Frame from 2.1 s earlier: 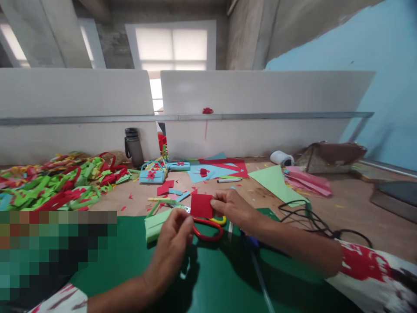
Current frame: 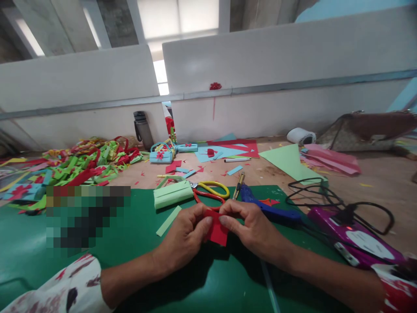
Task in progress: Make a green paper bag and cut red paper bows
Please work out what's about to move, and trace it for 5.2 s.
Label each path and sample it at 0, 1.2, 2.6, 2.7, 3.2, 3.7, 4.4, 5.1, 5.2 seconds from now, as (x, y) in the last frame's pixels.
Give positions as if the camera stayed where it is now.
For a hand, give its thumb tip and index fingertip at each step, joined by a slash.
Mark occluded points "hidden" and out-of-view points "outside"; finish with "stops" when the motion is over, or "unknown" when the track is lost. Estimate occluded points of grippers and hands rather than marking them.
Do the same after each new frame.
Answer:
small red paper square: (217, 228) (214, 228) (220, 216) (220, 217) (220, 216) (213, 226) (213, 214) (215, 217) (215, 218)
left hand: (214, 216)/(214, 227) (219, 221)/(217, 226) (196, 206)/(194, 206) (192, 209)/(191, 209) (202, 196)/(188, 218) (210, 206)/(216, 205) (213, 213)/(221, 208) (217, 222)/(224, 214) (219, 224)/(226, 218)
right hand: (220, 217)/(221, 224) (222, 212)/(225, 225) (233, 213)/(227, 218) (234, 213)/(227, 219) (233, 213)/(227, 218) (236, 222)/(224, 229) (219, 218)/(221, 225) (223, 213)/(227, 223) (224, 214)/(228, 224)

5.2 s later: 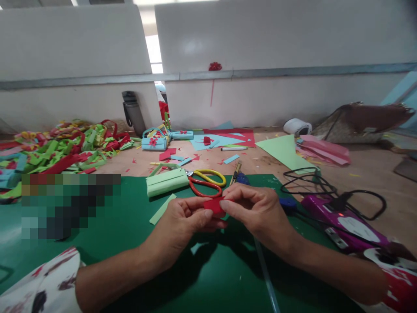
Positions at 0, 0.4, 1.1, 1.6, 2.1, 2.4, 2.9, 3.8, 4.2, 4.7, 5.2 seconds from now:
left hand: (218, 212)/(224, 206) (219, 211)/(226, 210) (218, 207)/(228, 211) (215, 203)/(224, 205) (216, 205)/(224, 205) (218, 206)/(226, 204) (222, 206)/(226, 212) (220, 203)/(224, 213) (214, 208)/(217, 228) (210, 207)/(212, 221) (208, 210)/(215, 217)
right hand: (223, 202)/(227, 212) (222, 202)/(226, 211) (223, 203)/(227, 213) (225, 201)/(229, 208) (227, 203)/(234, 212) (227, 204)/(236, 215) (226, 203)/(235, 212) (222, 202)/(223, 213) (227, 206)/(221, 216) (222, 205)/(220, 208) (228, 203)/(228, 217)

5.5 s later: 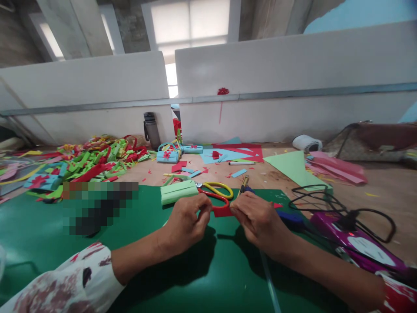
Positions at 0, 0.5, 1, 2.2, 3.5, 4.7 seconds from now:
small red paper square: (222, 211) (221, 221) (222, 218) (222, 215) (224, 210) (232, 195)
left hand: (208, 209)/(211, 217) (223, 222)/(224, 234) (219, 220)/(225, 230) (217, 221)/(226, 226) (217, 214)/(226, 218) (218, 205)/(220, 209)
right hand: (235, 207)/(237, 223) (230, 218)/(229, 230) (229, 218)/(230, 232) (230, 213)/(228, 225) (231, 213)/(229, 221) (235, 199)/(236, 209)

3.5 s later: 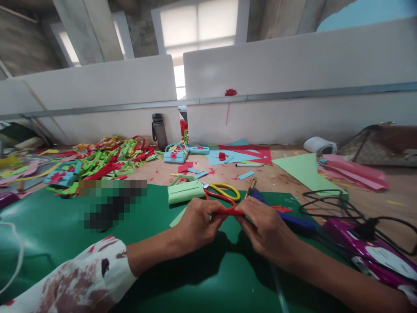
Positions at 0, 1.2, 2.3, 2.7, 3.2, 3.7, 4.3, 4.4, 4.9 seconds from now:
small red paper square: (231, 212) (240, 198) (231, 216) (234, 211) (237, 216) (235, 216) stops
left hand: (225, 216)/(233, 220) (225, 207)/(227, 211) (234, 210)/(226, 217) (238, 213)/(237, 220) (240, 221)/(243, 232) (244, 224)/(245, 230) (243, 221)/(244, 232) (242, 221)/(243, 233) (236, 216)/(238, 227)
right hand: (238, 215)/(236, 223) (243, 202)/(243, 212) (241, 218)/(230, 216) (236, 217)/(235, 223) (242, 213)/(247, 226) (242, 214)/(246, 227) (242, 213)/(245, 226) (242, 214)/(246, 227) (237, 215)/(238, 218)

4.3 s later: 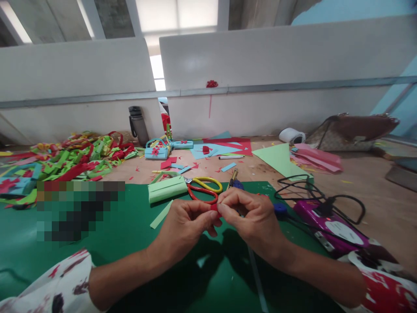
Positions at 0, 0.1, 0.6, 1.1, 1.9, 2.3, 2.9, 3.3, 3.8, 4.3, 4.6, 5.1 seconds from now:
small red paper square: (214, 208) (214, 208) (213, 206) (214, 207) (215, 214) (215, 210) (214, 212) (213, 221) (215, 214) (215, 209) (212, 205) (213, 206)
left hand: (221, 212)/(222, 223) (220, 213)/(222, 223) (215, 208)/(217, 219) (215, 209)/(218, 219) (215, 212)/(218, 226) (215, 213)/(219, 222) (216, 216)/(218, 226) (213, 226)/(219, 233) (218, 219)/(220, 223) (218, 216)/(218, 220) (214, 211)/(215, 214) (216, 211)/(218, 212)
right hand: (221, 205)/(223, 217) (221, 205)/(224, 218) (215, 207)/(216, 209) (220, 207)/(220, 214) (218, 207)/(219, 218) (218, 206)/(219, 215) (216, 210)/(219, 221) (218, 211)/(221, 223) (216, 209)/(220, 220) (217, 206)/(222, 217) (215, 208)/(219, 216) (216, 208)/(218, 216)

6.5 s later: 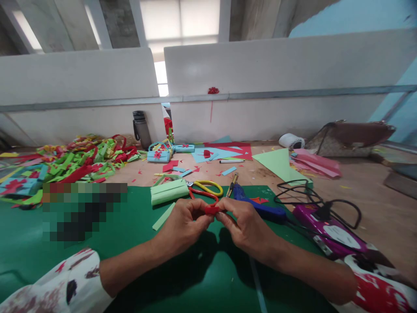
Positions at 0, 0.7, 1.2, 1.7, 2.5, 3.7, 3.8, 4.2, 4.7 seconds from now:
small red paper square: (211, 210) (218, 201) (218, 207) (213, 211) (198, 197) (225, 223) (216, 209) (195, 179) (191, 167)
scissors with red and yellow handles: (200, 188) (200, 188) (200, 188) (200, 188) (195, 184) (219, 176) (222, 169) (227, 188) (229, 195)
light green paper bag: (169, 191) (169, 191) (169, 191) (169, 191) (169, 191) (181, 196) (174, 195) (174, 195) hidden
left hand: (215, 217)/(217, 220) (209, 209)/(205, 212) (216, 207)/(215, 213) (216, 213)/(212, 218) (200, 197)/(196, 203) (219, 222)/(223, 227) (214, 209)/(215, 214) (195, 179)/(190, 183) (192, 167)/(187, 169)
right hand: (215, 212)/(214, 220) (222, 205)/(225, 215) (215, 217)/(218, 226) (216, 207)/(217, 218) (202, 188)/(201, 180) (225, 181)/(221, 165) (228, 176)/(225, 160) (228, 198)/(221, 191) (235, 217)/(222, 201)

